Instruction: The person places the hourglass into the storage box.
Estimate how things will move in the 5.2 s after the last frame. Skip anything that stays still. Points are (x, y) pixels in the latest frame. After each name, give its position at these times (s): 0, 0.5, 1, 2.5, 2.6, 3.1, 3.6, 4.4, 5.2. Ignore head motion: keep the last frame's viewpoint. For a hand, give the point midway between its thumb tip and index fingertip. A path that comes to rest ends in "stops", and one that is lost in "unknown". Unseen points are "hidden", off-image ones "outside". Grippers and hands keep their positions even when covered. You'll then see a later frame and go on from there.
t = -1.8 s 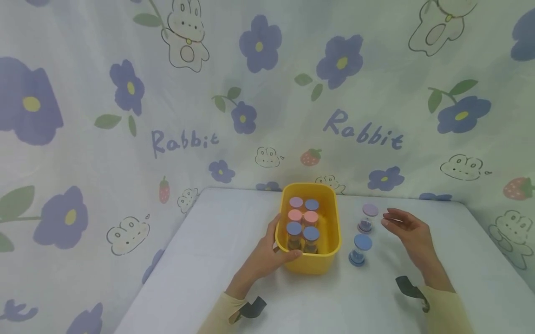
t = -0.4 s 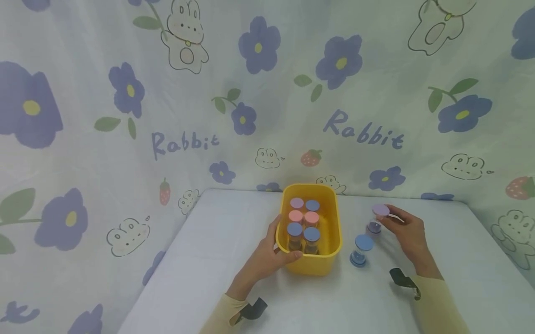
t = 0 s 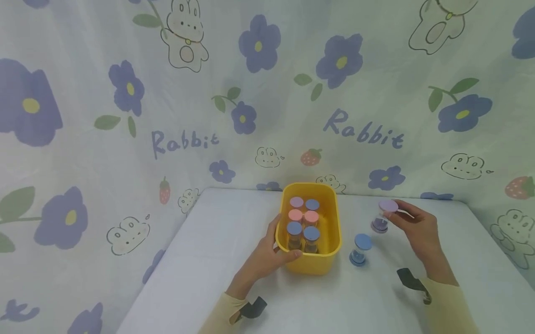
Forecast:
purple hourglass: (384, 216) (378, 209) (352, 211) (303, 229) (302, 229) (296, 232) (295, 237) (294, 245) (294, 245)
right hand: (384, 207) (379, 198) (352, 198) (294, 222) (293, 223) (286, 225) (282, 236) (283, 246) (285, 245)

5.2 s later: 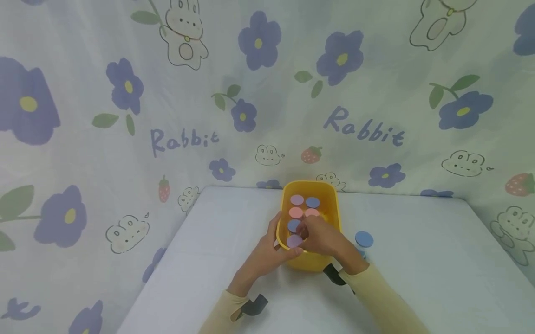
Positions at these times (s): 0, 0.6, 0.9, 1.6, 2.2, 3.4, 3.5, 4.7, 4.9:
blue hourglass: (362, 247) (362, 247) (362, 247) (362, 247) (360, 248) (364, 242) (365, 240) (358, 218) (352, 217)
right hand: (286, 243) (314, 220) (340, 212) (360, 221) (357, 235) (360, 233) (361, 230) (356, 203) (349, 202)

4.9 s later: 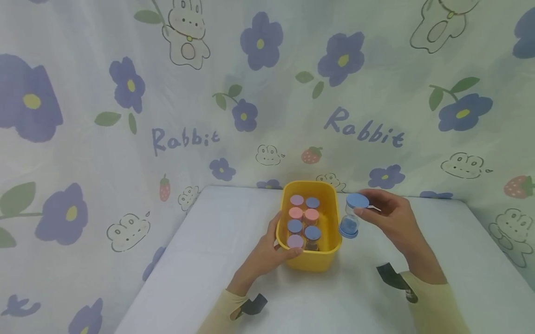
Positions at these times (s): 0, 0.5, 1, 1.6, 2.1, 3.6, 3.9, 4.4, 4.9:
blue hourglass: (353, 216) (336, 216) (325, 222) (317, 229) (314, 234) (313, 243) stops
right hand: (349, 202) (329, 204) (316, 211) (308, 220) (306, 227) (300, 244) stops

